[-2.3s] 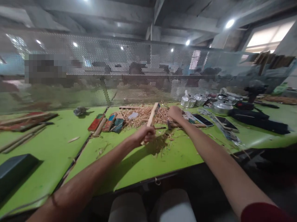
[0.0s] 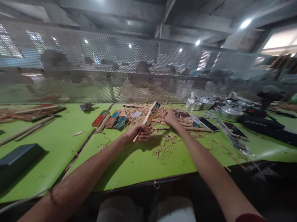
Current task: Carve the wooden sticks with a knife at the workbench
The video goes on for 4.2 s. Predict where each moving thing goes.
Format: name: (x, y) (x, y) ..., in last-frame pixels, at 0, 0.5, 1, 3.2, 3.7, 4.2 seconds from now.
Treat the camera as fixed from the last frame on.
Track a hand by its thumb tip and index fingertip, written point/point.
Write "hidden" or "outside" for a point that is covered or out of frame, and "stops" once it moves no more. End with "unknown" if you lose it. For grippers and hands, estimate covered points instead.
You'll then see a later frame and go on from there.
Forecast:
thin carving knife: (165, 113) (168, 115) hidden (161, 116) (164, 120) (164, 117)
left hand: (148, 132)/(147, 129) (149, 132)/(152, 134) (151, 126)/(152, 129) (151, 127)/(152, 128) (151, 131)/(154, 131) (151, 130)/(154, 130)

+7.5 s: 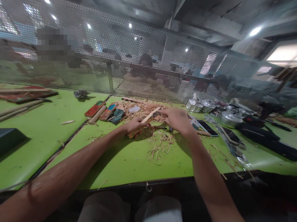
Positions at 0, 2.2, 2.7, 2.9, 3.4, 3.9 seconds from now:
thin carving knife: hidden hidden (168, 108) (172, 106) (169, 109) (172, 113)
right hand: (168, 116)/(158, 112) (165, 116)/(157, 113) (165, 109)/(164, 107) (169, 107)/(169, 102) (166, 113)/(166, 111) (169, 115)/(169, 111)

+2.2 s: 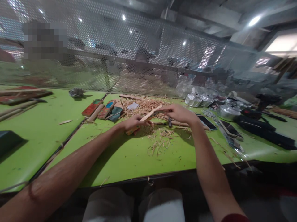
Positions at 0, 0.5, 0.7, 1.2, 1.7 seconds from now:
thin carving knife: hidden (167, 103) (170, 101) (168, 104) (171, 109)
right hand: (165, 112)/(155, 109) (164, 104)/(163, 103) (168, 103)/(168, 98) (165, 109)/(165, 106) (168, 111)/(168, 106)

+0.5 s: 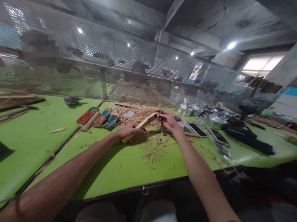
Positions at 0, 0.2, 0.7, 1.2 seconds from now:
thin carving knife: (161, 112) (164, 111) (162, 113) (165, 117)
right hand: (159, 114)/(158, 112) (162, 112)/(162, 107) (159, 118)/(159, 115) (162, 119)/(162, 115)

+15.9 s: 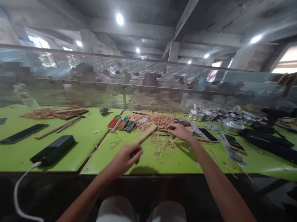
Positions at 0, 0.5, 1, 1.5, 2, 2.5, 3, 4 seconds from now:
flat wooden stick with printed label: (142, 138) (148, 130) (142, 124) (139, 124) (139, 126) (139, 128) stops
left hand: (140, 150)/(137, 157) (149, 134)/(144, 133) (143, 124)/(142, 128) (146, 124)/(143, 127) (144, 123)/(143, 126) (144, 125)/(142, 128) (146, 128)/(143, 130) (145, 127)/(143, 130)
right hand: (168, 130)/(166, 131) (159, 127)/(157, 128) unknown

